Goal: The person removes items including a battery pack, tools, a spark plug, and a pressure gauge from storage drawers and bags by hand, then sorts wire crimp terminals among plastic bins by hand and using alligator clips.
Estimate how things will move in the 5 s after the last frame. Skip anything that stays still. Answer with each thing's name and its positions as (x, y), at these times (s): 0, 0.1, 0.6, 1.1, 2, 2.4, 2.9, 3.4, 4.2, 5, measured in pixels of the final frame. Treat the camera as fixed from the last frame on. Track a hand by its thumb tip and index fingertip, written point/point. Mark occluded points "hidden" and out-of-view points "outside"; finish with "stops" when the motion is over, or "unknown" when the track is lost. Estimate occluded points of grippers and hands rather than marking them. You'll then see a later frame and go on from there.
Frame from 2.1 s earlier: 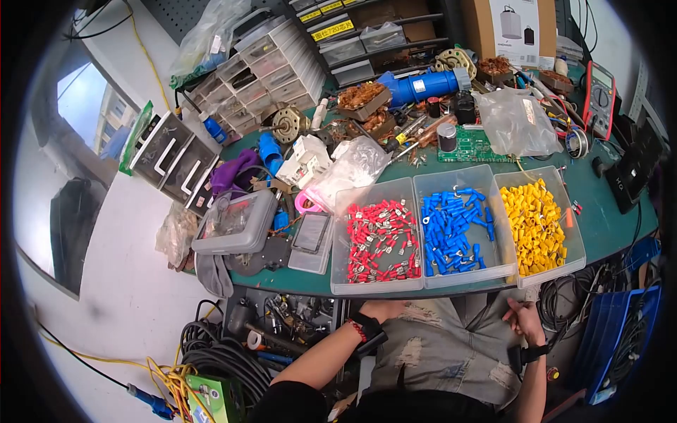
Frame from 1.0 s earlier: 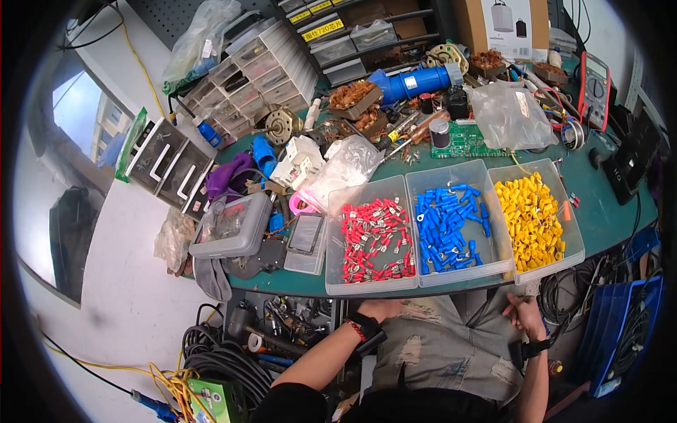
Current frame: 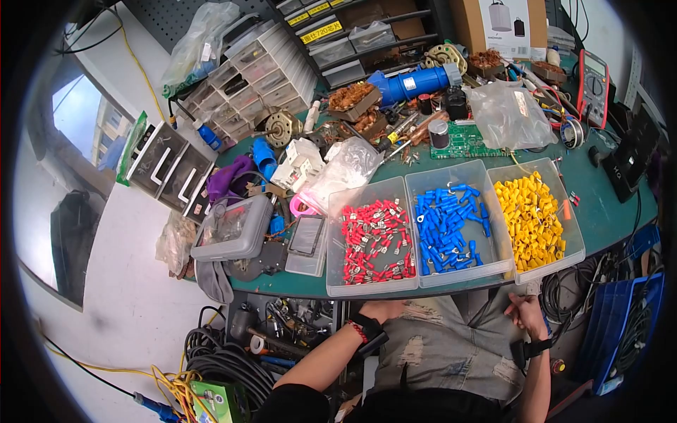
small pair of red crimp terminals: (575, 199) (575, 199) (575, 199) (575, 199) (575, 199) (575, 199) (575, 199) (575, 199) hidden (482, 329)
left hand: (404, 300)/(402, 298) (404, 299)/(403, 297) (403, 300)/(402, 299) (407, 301)/(402, 299) (412, 302)/(404, 291) (410, 300)/(404, 292) (412, 303)/(404, 292) (410, 301)/(403, 293) (437, 318)/(423, 311) (470, 342)/(471, 326)
right hand: (512, 293)/(509, 313) (512, 293)/(509, 313) (513, 293)/(510, 313) (513, 293)/(510, 314) (513, 295)/(509, 312) (513, 295)/(508, 312) (512, 295)/(508, 312) (515, 299)/(516, 314) (579, 200)/(584, 201) (476, 346)/(489, 326)

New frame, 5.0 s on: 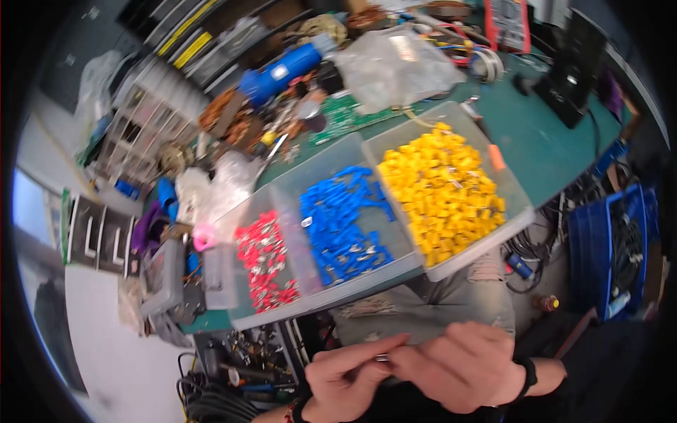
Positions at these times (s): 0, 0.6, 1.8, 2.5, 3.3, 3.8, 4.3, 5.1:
clear plastic bin with yellow terminals: (444, 190) (444, 190) (444, 190) (444, 190) (451, 188) (449, 186) (470, 181) (522, 145)
left hand: (386, 362)/(393, 335) (370, 355)/(371, 338) (273, 297)/(262, 275) (336, 318)/(304, 271) (443, 246)/(449, 234) (434, 240)/(436, 234) (465, 230)/(466, 222) (540, 206)/(539, 203)
right hand: (398, 364)/(398, 347) (415, 377)/(409, 361) (404, 389)/(408, 369) (403, 384)/(405, 366) (406, 381)/(408, 363) (410, 378)/(403, 366) (407, 379)/(403, 367) (401, 383)/(398, 356)

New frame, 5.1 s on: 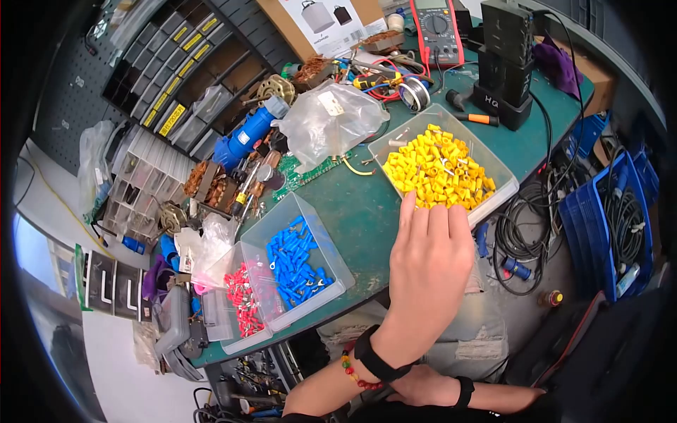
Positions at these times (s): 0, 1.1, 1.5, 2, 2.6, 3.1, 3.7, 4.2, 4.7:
clear plastic bin with blue terminals: (296, 259) (296, 259) (296, 259) (296, 259) (296, 259) (296, 259) (299, 251) (295, 245) (304, 253)
clear plastic bin with yellow terminals: (442, 169) (410, 219) (387, 202) (386, 196) (374, 204) stops
left hand: (460, 227)/(454, 225) (425, 294)/(423, 295) (399, 271)/(395, 269) (393, 266)/(392, 264) (398, 264)/(385, 273) (384, 296)/(338, 264) (375, 280)/(340, 280) (367, 283)/(338, 282) (288, 334)/(231, 307)
right hand: (389, 398)/(384, 374) (395, 399)/(395, 382) (390, 402)/(391, 378) (390, 402)/(389, 378) (391, 401)/(393, 380) (390, 401)/(398, 389) (388, 400)/(396, 387) (390, 399)/(388, 373) (383, 400)/(390, 375)

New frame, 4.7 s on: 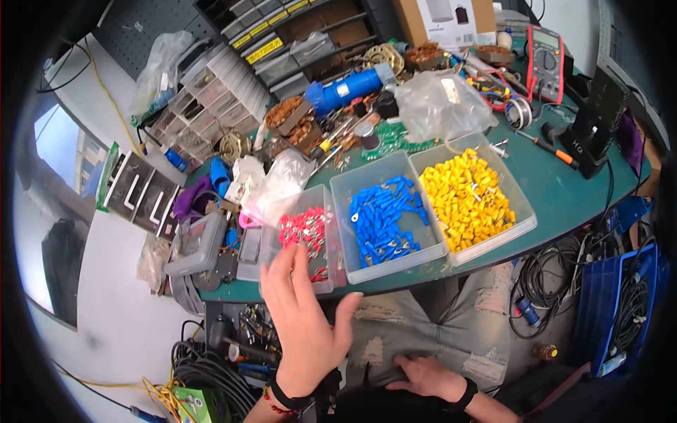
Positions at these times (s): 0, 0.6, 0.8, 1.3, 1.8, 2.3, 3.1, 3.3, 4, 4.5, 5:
clear plastic bin for red terminals: (305, 237) (302, 240) (302, 241) (269, 227) (287, 231) (287, 230) (292, 205) (291, 207) (309, 191) (348, 182) (367, 176)
left hand: (354, 293)/(308, 248) (323, 290)/(314, 280) (317, 292)/(311, 285) (283, 299)/(294, 287) (297, 308)/(309, 289) (298, 308)/(311, 289) (282, 275)/(307, 249) (280, 278)/(310, 255) (298, 262)/(308, 253) (329, 257)/(344, 251) (340, 245)/(346, 239)

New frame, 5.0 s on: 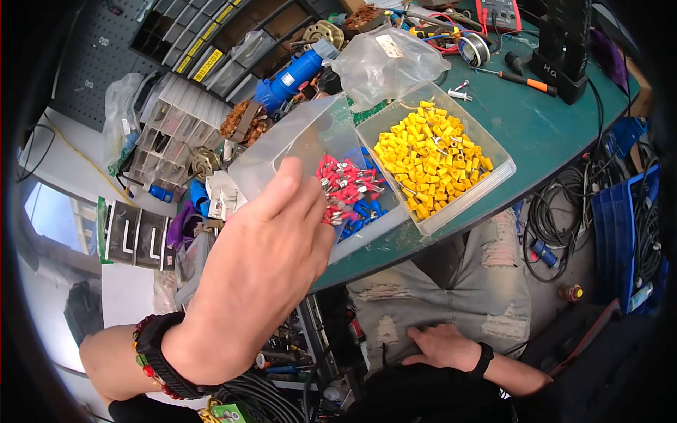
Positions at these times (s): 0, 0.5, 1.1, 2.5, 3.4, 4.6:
clear plastic bin for red terminals: (301, 164) (290, 151) (250, 141) (269, 242) stops
clear plastic bin with blue terminals: (365, 206) (365, 206) (365, 206) (365, 206) (326, 173) (341, 195)
left hand: (288, 243)/(293, 236) (268, 236)/(269, 217) (237, 241)/(238, 227) (346, 270)/(334, 225) (326, 243)/(330, 232) (358, 264)/(345, 239)

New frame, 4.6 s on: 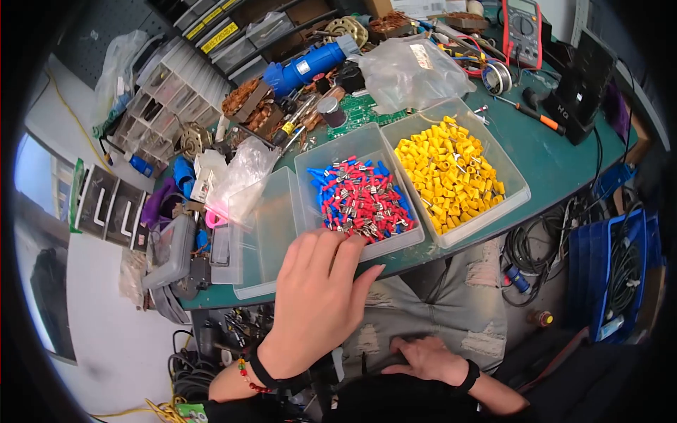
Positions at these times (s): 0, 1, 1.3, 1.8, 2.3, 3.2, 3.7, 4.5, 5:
clear plastic bin with blue terminals: (358, 196) (341, 201) (342, 203) (340, 203) (365, 209) (348, 198) (342, 198) (328, 200) (323, 201)
clear plastic bin with yellow terminals: (453, 172) (452, 170) (452, 171) (480, 167) (470, 169) (478, 170) (477, 169) (481, 171) (492, 170)
left hand: (369, 270)/(363, 243) (337, 260)/(343, 252) (336, 262)/(343, 252) (339, 260)/(343, 249) (368, 265)/(355, 242) (355, 271)/(348, 252) (364, 271)/(347, 256) (357, 272)/(341, 262) (336, 282)/(335, 261)
right hand: (385, 371)/(399, 350) (506, 181)/(514, 172) (505, 181)/(498, 169) (529, 167)/(540, 143) (522, 169)/(530, 155) (525, 175)/(532, 161) (523, 172)/(529, 160) (528, 174)/(530, 161) (534, 172)/(533, 163)

